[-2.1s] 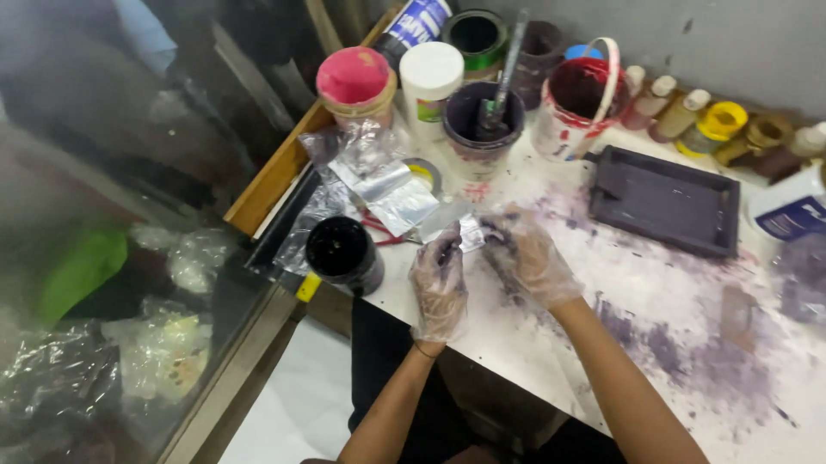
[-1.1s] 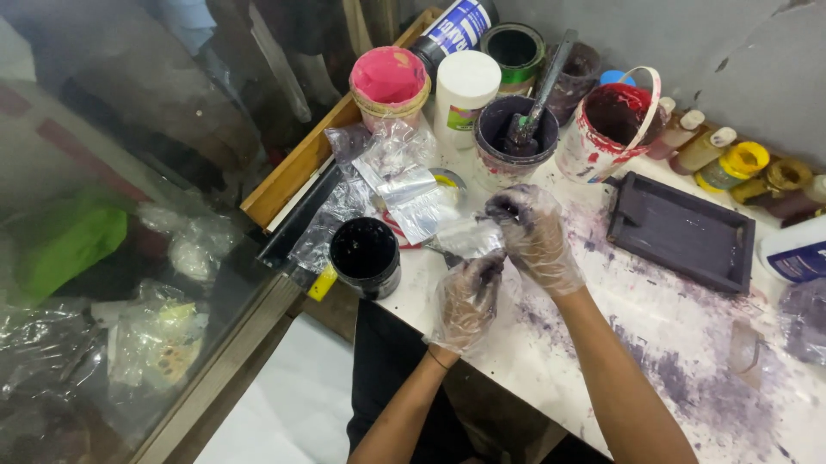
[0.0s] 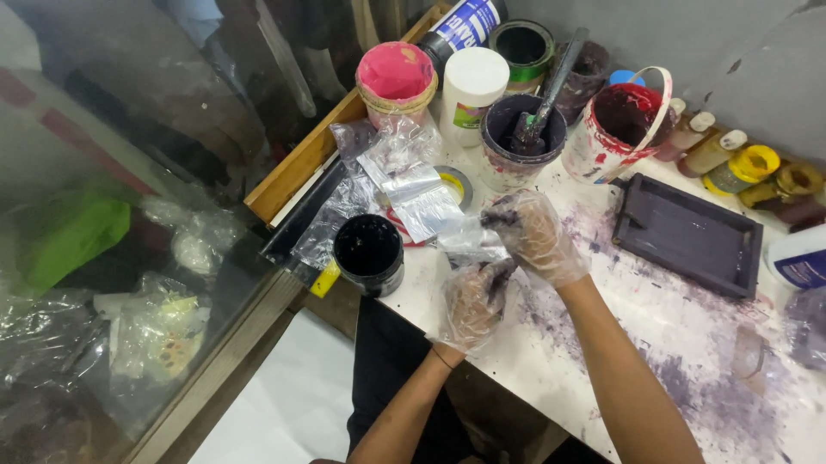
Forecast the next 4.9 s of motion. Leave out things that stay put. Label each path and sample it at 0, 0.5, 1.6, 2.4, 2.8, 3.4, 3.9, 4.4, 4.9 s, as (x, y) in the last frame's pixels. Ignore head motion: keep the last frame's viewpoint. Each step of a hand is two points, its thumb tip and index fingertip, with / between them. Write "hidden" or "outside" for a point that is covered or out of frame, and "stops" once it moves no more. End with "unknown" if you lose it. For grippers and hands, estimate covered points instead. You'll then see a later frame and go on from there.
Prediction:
clear plastic strip: (471, 240) (483, 249) (586, 270) (682, 302) (696, 308) (701, 310) (715, 306) (724, 306) (791, 301)
left hand: (504, 284)/(511, 265) (487, 239)/(536, 228) (471, 246)/(477, 236) (539, 270)/(537, 248) (534, 272)/(535, 250) (541, 271)/(540, 248) (539, 268)/(536, 239) (558, 278)/(576, 252) (550, 268)/(577, 245)
right hand: (480, 223)/(480, 222) (508, 202)/(507, 197) (646, 288)/(654, 273) (714, 358)/(724, 348) (717, 358)/(729, 347) (751, 356)/(757, 353) (706, 346)/(724, 328) (723, 336)/(736, 324) (741, 314)/(749, 278)

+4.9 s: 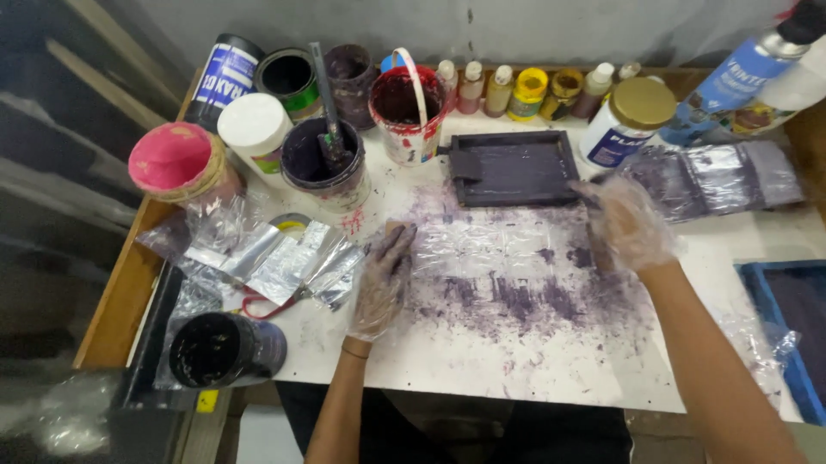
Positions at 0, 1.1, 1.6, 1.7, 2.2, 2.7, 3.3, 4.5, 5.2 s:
small dark ink-stained screen printing frame: (514, 169) (460, 246) stops
small dark squeegee card: (466, 165) (466, 165) (466, 165) (466, 165) (466, 165) (438, 198) (439, 200) (441, 215) (447, 255)
left hand: (411, 262)/(419, 232) (392, 256)/(399, 242) (398, 257)/(404, 242) (399, 258)/(405, 243) (418, 261)/(417, 236) (424, 279)/(423, 238) (447, 317)/(428, 235) (441, 316)/(432, 240) (443, 324)/(430, 241)
right hand: (586, 213)/(577, 180) (444, 322)/(433, 299) (436, 321)/(437, 293) (440, 324)/(439, 295) (436, 333)/(424, 301) (462, 222)/(449, 191) (468, 211)/(457, 205) (477, 233)/(465, 220) (480, 265)/(473, 240)

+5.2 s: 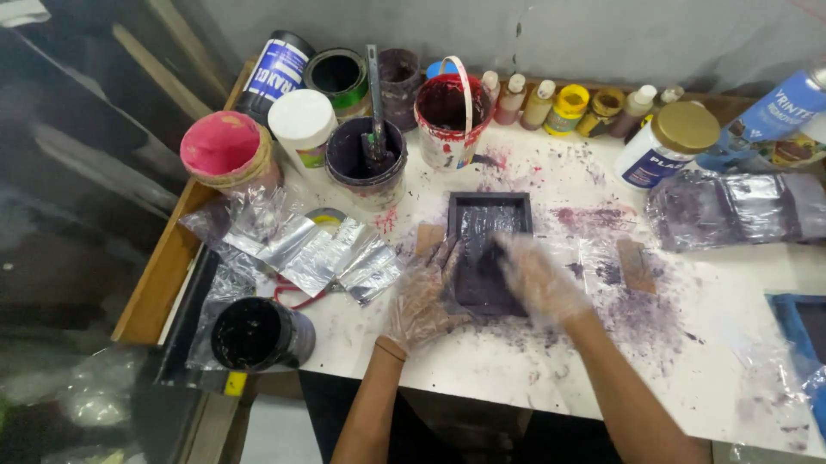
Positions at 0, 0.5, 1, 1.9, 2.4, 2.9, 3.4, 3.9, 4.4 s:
small dark ink-stained screen printing frame: (490, 254) (493, 252) (495, 255) (455, 257) (490, 265) (494, 264) stops
small dark squeegee card: (490, 258) (497, 202) (497, 202) (497, 202) (497, 202) (497, 202) (500, 207) (492, 272) (490, 242)
left hand: (472, 327)/(466, 244) (465, 286)/(465, 241) (463, 251)/(452, 242) (425, 275)/(403, 239) (453, 275)/(439, 242) (459, 265)/(442, 248) (477, 272)/(447, 234) (472, 270)/(441, 230) (471, 269)/(440, 232)
right hand: (506, 272)/(502, 247) (524, 228)/(519, 197) (595, 288)/(590, 256) (596, 298)/(587, 263) (595, 295)/(589, 266) (633, 274)/(639, 240) (494, 229)/(488, 192) (524, 307)/(503, 290) (505, 256)/(494, 250)

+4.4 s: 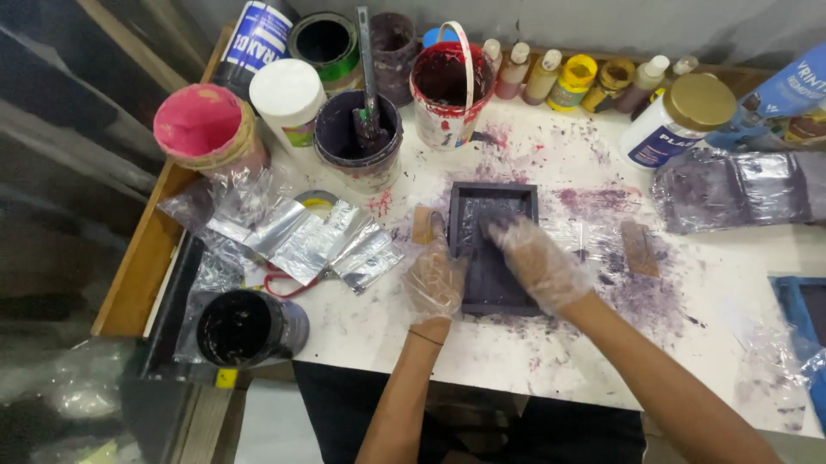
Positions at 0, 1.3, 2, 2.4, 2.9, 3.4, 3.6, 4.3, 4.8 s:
small dark ink-stained screen printing frame: (496, 247) (491, 248) (468, 250) (452, 268) (542, 249) stops
small dark squeegee card: (492, 232) (521, 205) (521, 205) (521, 205) (521, 205) (521, 205) (521, 205) (565, 189) (548, 225)
left hand: (468, 256)/(435, 217) (455, 255)/(439, 226) (430, 265)/(411, 220) (423, 282)/(404, 246) (503, 255)/(493, 220) (510, 255)/(504, 242) (493, 255)/(495, 226) (500, 245)/(498, 237) (501, 243)/(503, 230)
right hand: (502, 241)/(492, 235) (597, 271)/(590, 236) (610, 284)/(598, 241) (610, 284)/(598, 254) (607, 283)/(599, 245) (609, 290)/(597, 246) (605, 283)/(603, 250) (548, 200)/(544, 178) (553, 237)/(544, 233)

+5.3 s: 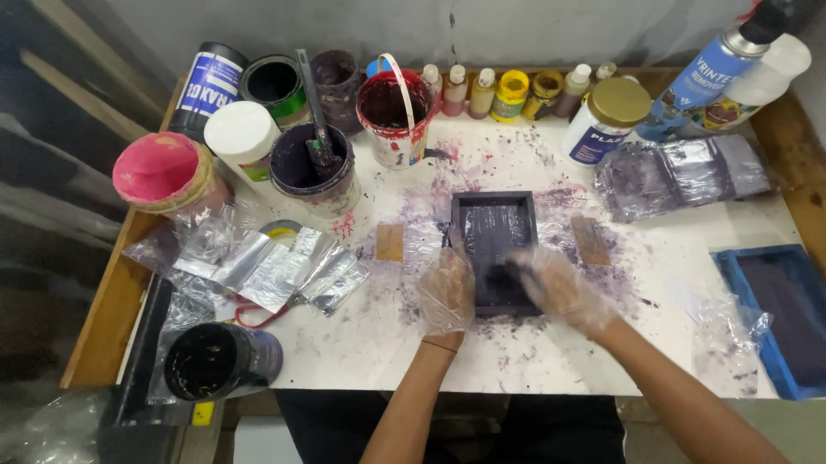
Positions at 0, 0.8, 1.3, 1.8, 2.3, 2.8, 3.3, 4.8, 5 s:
small dark ink-stained screen printing frame: (497, 253) (496, 254) (494, 259) (496, 255) (498, 254) (492, 259) (566, 241) (535, 254) (541, 254)
small dark squeegee card: (501, 277) (492, 276) (494, 262) (494, 241) (494, 208) (494, 208) (494, 208) (494, 208) (535, 205)
left hand: (455, 256)/(454, 243) (461, 257)/(459, 239) (459, 250)/(454, 246) (462, 259)/(455, 239) (464, 256)/(456, 251) (423, 263)/(419, 228) (421, 261)/(416, 227) (525, 316)/(534, 283) (539, 316)/(555, 290)
right hand: (516, 256)/(509, 243) (516, 274)/(509, 265) (511, 279)/(491, 268) (511, 246)/(500, 236) (512, 203)/(511, 171) (515, 262)/(527, 249) (588, 242)/(610, 216) (568, 233)/(567, 201) (534, 219)/(533, 178)

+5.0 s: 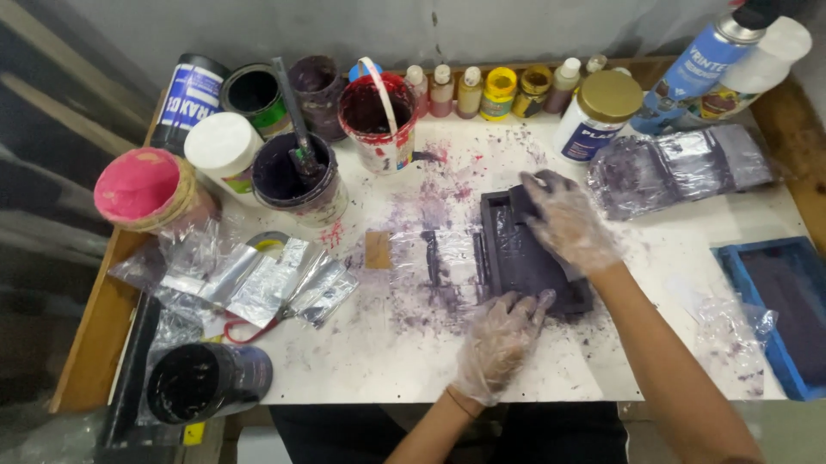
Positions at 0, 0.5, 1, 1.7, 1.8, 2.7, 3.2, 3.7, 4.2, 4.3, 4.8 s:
small dark ink-stained screen printing frame: (532, 254) (535, 250) (530, 249) (528, 245) (528, 251) (529, 252) (537, 261) (531, 254) (528, 251) (528, 253) (592, 249)
small dark squeegee card: (525, 202) (528, 209) (543, 297) (531, 259) (534, 284) (539, 288) (518, 211) (520, 202) stops
left hand: (532, 318)/(547, 291) (518, 317)/(547, 290) (524, 329)/(518, 308) (526, 318)/(537, 305) (532, 321)/(531, 314) (536, 315)/(535, 312) (537, 316)/(544, 293) (410, 248)/(385, 229) (404, 248)/(382, 224) (398, 251)/(366, 225) (386, 254)/(362, 232)
right hand: (525, 217)/(523, 175) (539, 216)/(518, 198) (565, 290)/(532, 279) (555, 290)/(524, 263) (553, 305)/(526, 275) (572, 309)/(530, 285) (537, 207)/(521, 196) (563, 239)/(563, 219) (558, 267)/(570, 253) (558, 269)/(567, 257) (633, 246)/(636, 242)

